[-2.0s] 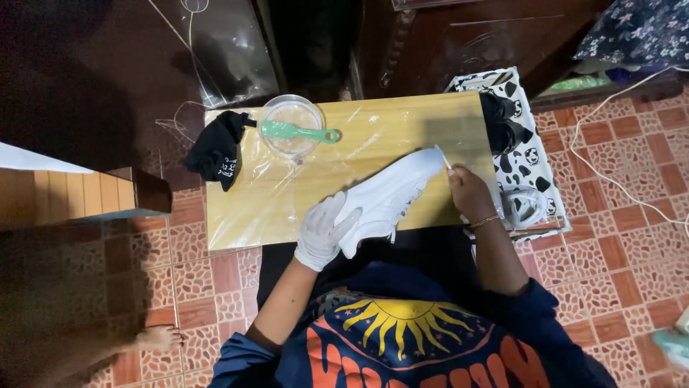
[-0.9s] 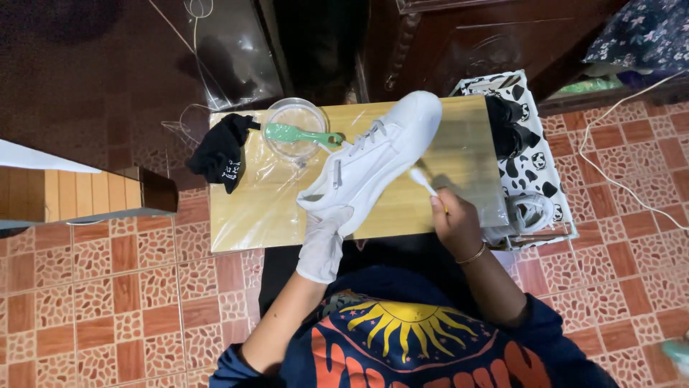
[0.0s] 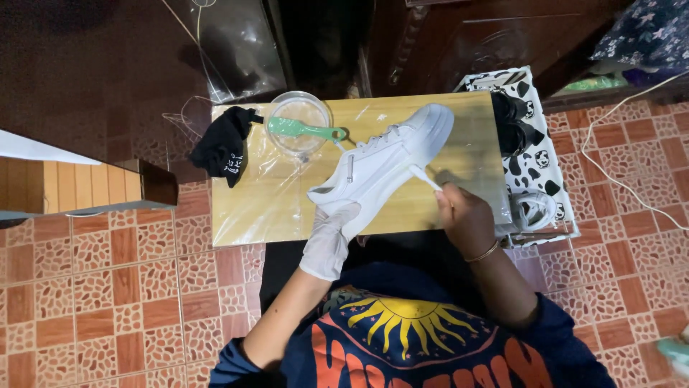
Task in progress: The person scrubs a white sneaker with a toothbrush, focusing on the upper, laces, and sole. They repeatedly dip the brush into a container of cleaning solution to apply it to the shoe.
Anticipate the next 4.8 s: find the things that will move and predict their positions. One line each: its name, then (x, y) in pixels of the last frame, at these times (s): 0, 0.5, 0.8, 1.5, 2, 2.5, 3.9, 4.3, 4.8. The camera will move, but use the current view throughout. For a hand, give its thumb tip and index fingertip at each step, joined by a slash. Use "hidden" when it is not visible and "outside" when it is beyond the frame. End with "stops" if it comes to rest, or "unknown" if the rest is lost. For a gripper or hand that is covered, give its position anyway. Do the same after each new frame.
white sneaker: (382, 167) (383, 167) (384, 173) (383, 189) (385, 191) (386, 187) (377, 196) stops
white and yellow toothbrush: (440, 191) (410, 219) (460, 178) (470, 186) (405, 224) (403, 204) (334, 117) (437, 163) (425, 169)
left hand: (359, 201)/(340, 185) (357, 202)/(340, 188) (359, 205)/(343, 191) (368, 220)/(349, 185) (365, 214)/(358, 192) (366, 250)/(355, 194) (348, 218)/(346, 181) (359, 222)/(348, 176) (358, 221)/(357, 182)
right hand: (436, 194)/(444, 200) (404, 223)/(412, 225) (458, 179)/(460, 191) (466, 197)/(470, 187) (404, 233)/(406, 223) (402, 210)/(403, 209) (334, 122)/(336, 101) (437, 170)/(427, 168) (387, 169)/(399, 177)

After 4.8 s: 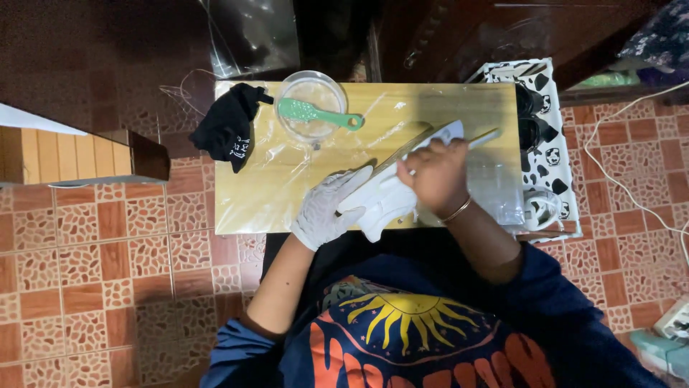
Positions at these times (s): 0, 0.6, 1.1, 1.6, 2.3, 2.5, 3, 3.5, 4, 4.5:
white and yellow toothbrush: (439, 162) (465, 153) (426, 170) (411, 175) (423, 172) (411, 177) (431, 164) (408, 179) (425, 172) (431, 173)
left hand: (366, 213)/(368, 172) (369, 215)/(372, 173) (368, 216)/(369, 174) (371, 217)/(371, 175) (373, 223)/(369, 171) (373, 222)/(369, 169) (377, 218)/(372, 169) (377, 221)/(371, 168) stops
right hand: (398, 160)/(411, 168) (420, 150)/(435, 163) (381, 170)/(398, 183) (366, 172)/(380, 183) (381, 167)/(394, 178) (370, 178)/(385, 186) (386, 162)/(401, 172) (361, 181)/(379, 188) (382, 169)/(399, 181) (386, 168)/(403, 182)

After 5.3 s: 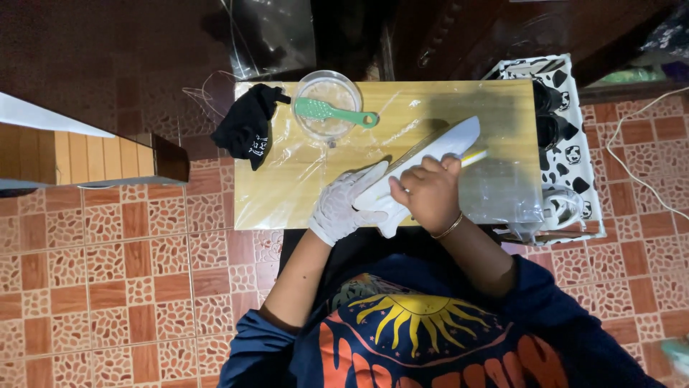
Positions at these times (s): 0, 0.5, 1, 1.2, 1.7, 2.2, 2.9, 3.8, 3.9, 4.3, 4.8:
white and yellow toothbrush: (431, 180) (462, 160) (491, 145) (458, 158) (494, 141) (495, 139) (389, 86) (507, 130) (509, 133) (509, 138) (486, 152)
right hand: (387, 174)/(408, 187) (422, 157)/(438, 170) (451, 133)/(462, 152) (417, 153)/(432, 167) (454, 125)/(465, 147) (453, 140)/(473, 153) (369, 87)/(365, 74) (485, 115)/(491, 133) (492, 113)/(492, 134) (496, 116)/(494, 139) (464, 134)/(468, 154)

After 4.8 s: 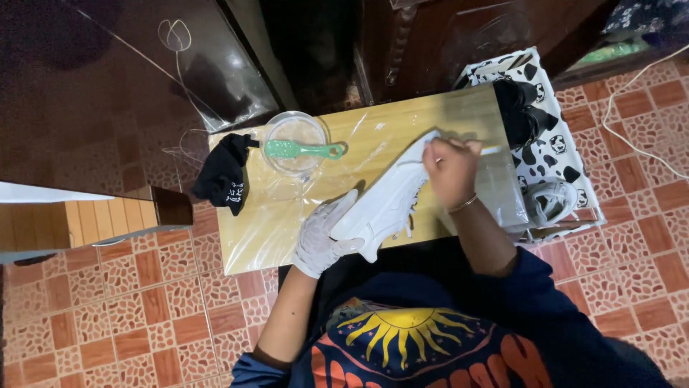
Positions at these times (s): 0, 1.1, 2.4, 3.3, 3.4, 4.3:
white and yellow toothbrush: (450, 157) (473, 137) (472, 140) (440, 154) (445, 151) (457, 154)
right hand: (426, 144)/(434, 162) (450, 116)/(456, 133) (459, 120)/(460, 139) (407, 146)/(415, 157) (417, 142)/(424, 152) (432, 137)/(437, 155)

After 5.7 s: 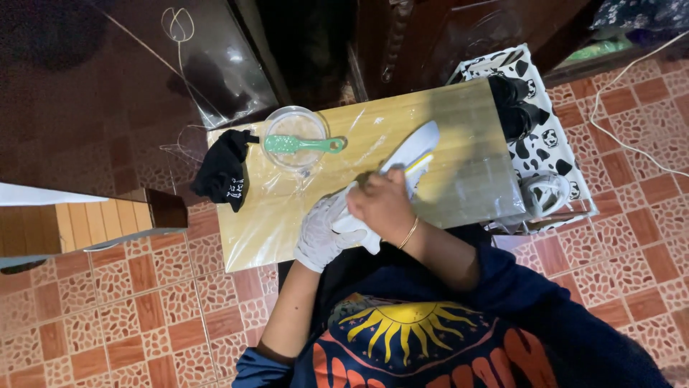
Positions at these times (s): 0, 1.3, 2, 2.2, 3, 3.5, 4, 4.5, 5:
white sneaker: (388, 183) (369, 171) (354, 179) (355, 183) (354, 182) (369, 186) stops
white and yellow toothbrush: (382, 192) (454, 142) (431, 155) (409, 172) (414, 129) (464, 146) (435, 177) (445, 162) (474, 131)
left hand: (372, 238)/(352, 189) (301, 211)/(310, 188) (341, 218)/(292, 192) (344, 223)/(292, 197) (335, 213)/(302, 194) (352, 219)/(307, 195) stops
right hand: (344, 196)/(357, 199) (446, 130)/(431, 114) (415, 150)/(409, 136) (383, 169)/(381, 157) (396, 127)/(393, 119) (441, 137)/(441, 135) (404, 178)/(408, 173) (411, 164)/(418, 157) (448, 121)/(449, 117)

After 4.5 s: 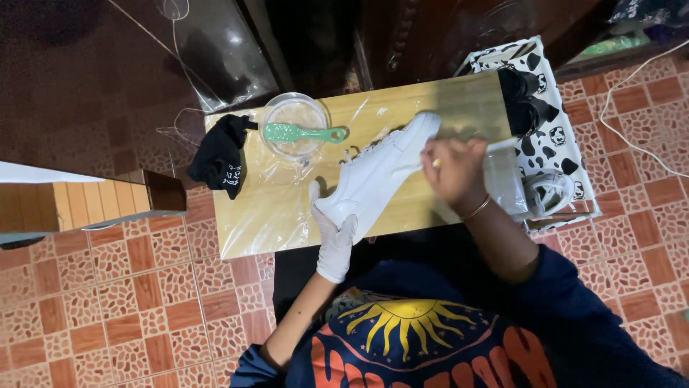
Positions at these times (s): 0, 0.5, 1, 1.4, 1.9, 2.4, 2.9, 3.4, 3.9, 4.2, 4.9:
white and yellow toothbrush: (454, 157) (486, 126) (490, 116) (486, 129) (474, 158) (441, 183) (436, 183) (417, 197) (405, 209) (432, 181) (396, 182)
left hand: (356, 215)/(313, 189) (357, 215)/(313, 189) (359, 217)/(315, 190) (362, 221)/(315, 190) (356, 216)/(312, 190) (357, 214)/(313, 188) (356, 213)/(312, 188) (346, 207)/(313, 186) (340, 205)/(315, 184) (335, 205)/(321, 183) (335, 201)/(328, 186)
right hand: (420, 158)/(427, 151) (460, 115)/(462, 111) (471, 102)/(474, 99) (469, 116)/(473, 111) (443, 146)/(451, 146) (411, 179)/(421, 180) (405, 179)/(414, 182) (388, 196)/(396, 196) (371, 214)/(382, 214) (395, 177)/(409, 176) (355, 193)/(361, 189)

